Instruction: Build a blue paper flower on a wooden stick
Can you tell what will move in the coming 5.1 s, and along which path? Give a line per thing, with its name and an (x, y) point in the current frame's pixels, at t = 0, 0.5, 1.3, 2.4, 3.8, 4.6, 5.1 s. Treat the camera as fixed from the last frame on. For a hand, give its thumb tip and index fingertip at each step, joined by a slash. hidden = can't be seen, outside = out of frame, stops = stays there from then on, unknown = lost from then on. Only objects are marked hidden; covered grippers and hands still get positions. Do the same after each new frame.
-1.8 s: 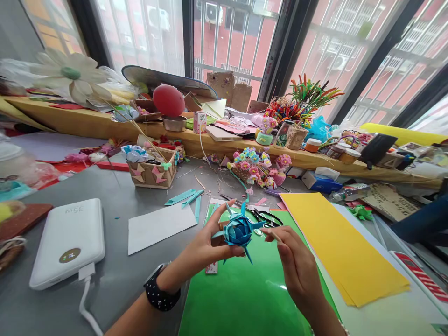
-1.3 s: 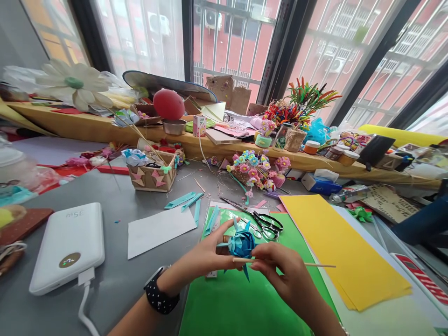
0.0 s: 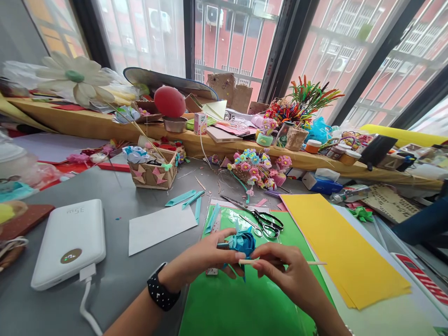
blue paper flower: (242, 245) (250, 236) (248, 240) (249, 238) (248, 242) (249, 243) (250, 236)
wooden stick: (282, 262) (294, 256) (292, 257) (297, 261) (288, 265) (288, 270) (290, 262)
left hand: (247, 256)/(241, 232) (240, 234)/(234, 216) (245, 251)/(247, 253) (245, 247)/(248, 250) (242, 244)/(251, 254) (242, 246)/(253, 254) (246, 251)/(244, 217)
right hand: (252, 263)/(250, 267) (255, 249)/(254, 254) (254, 250)/(252, 255) (255, 249)/(248, 246) (254, 248)/(252, 258) (252, 252)/(254, 261) (256, 252)/(255, 255)

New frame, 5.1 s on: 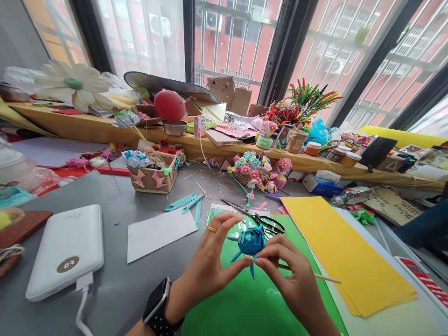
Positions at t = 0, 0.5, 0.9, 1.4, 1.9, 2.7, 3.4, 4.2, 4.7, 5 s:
wooden stick: (293, 270) (292, 268) (298, 272) (292, 269) (281, 261) (290, 264) (291, 264) (300, 268) (290, 269) (293, 273)
left hand: (248, 257)/(245, 222) (254, 264)/(250, 229) (251, 263)/(250, 232) (253, 260)/(234, 214) (257, 267)/(247, 249) (258, 270)/(249, 250) (257, 268)/(249, 253) (260, 275)/(251, 258) (263, 274)/(253, 258) (265, 277)/(253, 254)
right hand: (257, 258)/(256, 262) (256, 263)/(254, 265) (255, 262)/(252, 265) (261, 261)/(257, 260) (257, 260)/(253, 263) (258, 261)/(250, 260) (258, 260)/(251, 259) (260, 265)/(252, 262) (262, 266)/(258, 264) (271, 264)/(264, 263)

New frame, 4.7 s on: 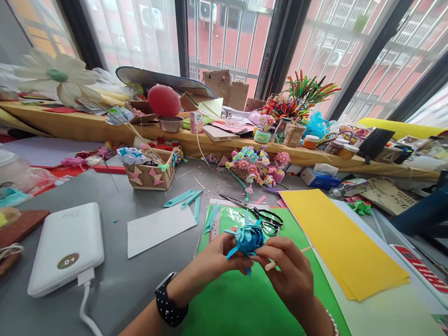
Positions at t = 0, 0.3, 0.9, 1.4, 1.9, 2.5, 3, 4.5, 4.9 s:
blue paper flower: (249, 240) (250, 241) (244, 236) (248, 232) (248, 227) (246, 234) (252, 226) (249, 233) (250, 243)
wooden stick: (287, 259) (290, 262) (285, 251) (285, 251) (296, 253) (287, 256) (296, 256) (288, 259) (290, 256)
left hand: (261, 264)/(251, 250) (262, 267)/(251, 246) (253, 260)/(247, 242) (244, 251)/(244, 220) (241, 242)/(237, 216) (235, 226)/(225, 227) (256, 263)/(256, 245) (245, 249)/(252, 250) (245, 249)/(249, 251)
right hand: (259, 256)/(256, 255) (268, 254)/(262, 254) (265, 246)/(262, 241) (268, 242)/(264, 240) (269, 245)/(264, 235) (264, 247)/(263, 241) (263, 244)/(263, 247) (252, 255)/(254, 256) (256, 254)/(255, 244)

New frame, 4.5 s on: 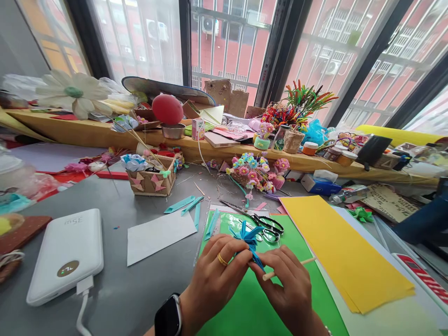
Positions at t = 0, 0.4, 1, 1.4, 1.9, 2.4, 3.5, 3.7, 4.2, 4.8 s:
blue paper flower: (249, 241) (250, 251) (254, 293) (254, 294) (253, 305) (252, 300) (251, 276) stops
wooden stick: (288, 268) (290, 264) (281, 267) (280, 268) (278, 274) (279, 274) (276, 266) (276, 267) (279, 266) (280, 265)
left hand: (245, 257)/(252, 258) (245, 257)/(249, 259) (252, 276)/(249, 272) (253, 279)/(250, 275) (253, 286)/(248, 281) (252, 278)/(248, 280) (244, 262)/(247, 262) (245, 264)/(245, 266) (244, 265)/(244, 266) (242, 267)/(243, 268)
right hand: (252, 263)/(255, 265) (257, 262)/(255, 252) (256, 269)/(258, 272) (256, 274)/(258, 276) (255, 282)/(257, 281) (256, 282)/(256, 278) (263, 262)/(256, 263) (262, 264)/(255, 264) stops

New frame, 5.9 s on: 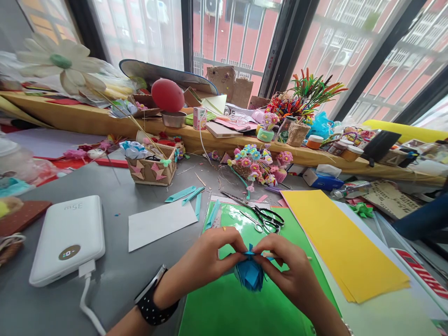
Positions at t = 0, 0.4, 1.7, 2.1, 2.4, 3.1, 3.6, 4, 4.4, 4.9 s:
blue paper flower: (250, 270) (249, 263) (246, 267) (243, 273) (241, 281) (237, 278) (239, 277) (239, 275) (246, 262) (253, 248)
left hand: (243, 257)/(244, 260) (242, 248)/(246, 250) (240, 229)/(250, 242) (250, 252)/(245, 250) (253, 256)/(245, 259) (251, 256)/(242, 257) (252, 253)/(242, 253) (250, 250)/(240, 253) (250, 244)/(242, 247) (244, 246)/(253, 254)
right hand: (259, 255)/(254, 256) (262, 254)/(254, 256) (265, 253)/(252, 253) (262, 256)/(252, 256) (259, 260)/(252, 257) (257, 261)/(247, 258) (259, 262)/(248, 259) (260, 263)/(248, 260) (263, 257)/(252, 249) (268, 250)/(261, 247)

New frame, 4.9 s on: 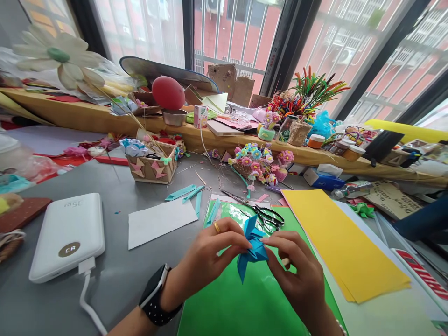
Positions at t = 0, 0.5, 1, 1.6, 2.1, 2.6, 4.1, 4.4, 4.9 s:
blue paper flower: (253, 247) (253, 230) (255, 229) (253, 233) (256, 245) (254, 273) (253, 249) stops
wooden stick: (288, 262) (284, 260) (284, 256) (284, 253) (284, 250) (282, 256) (287, 254) stops
left hand: (245, 245)/(253, 253) (233, 247)/(251, 250) (246, 260)/(257, 259) (244, 261)/(257, 259) (243, 243)/(252, 247) (255, 243)/(248, 242) (256, 254)/(251, 225) (255, 253)/(255, 224) (250, 243)/(257, 227)
right hand: (268, 249)/(262, 246) (263, 251)/(263, 249) (271, 246)/(263, 248) (268, 245)/(267, 249) (267, 247)/(269, 252) (268, 255)/(256, 249) (270, 242)/(262, 243) (270, 243)/(264, 247) (271, 245)/(265, 249)

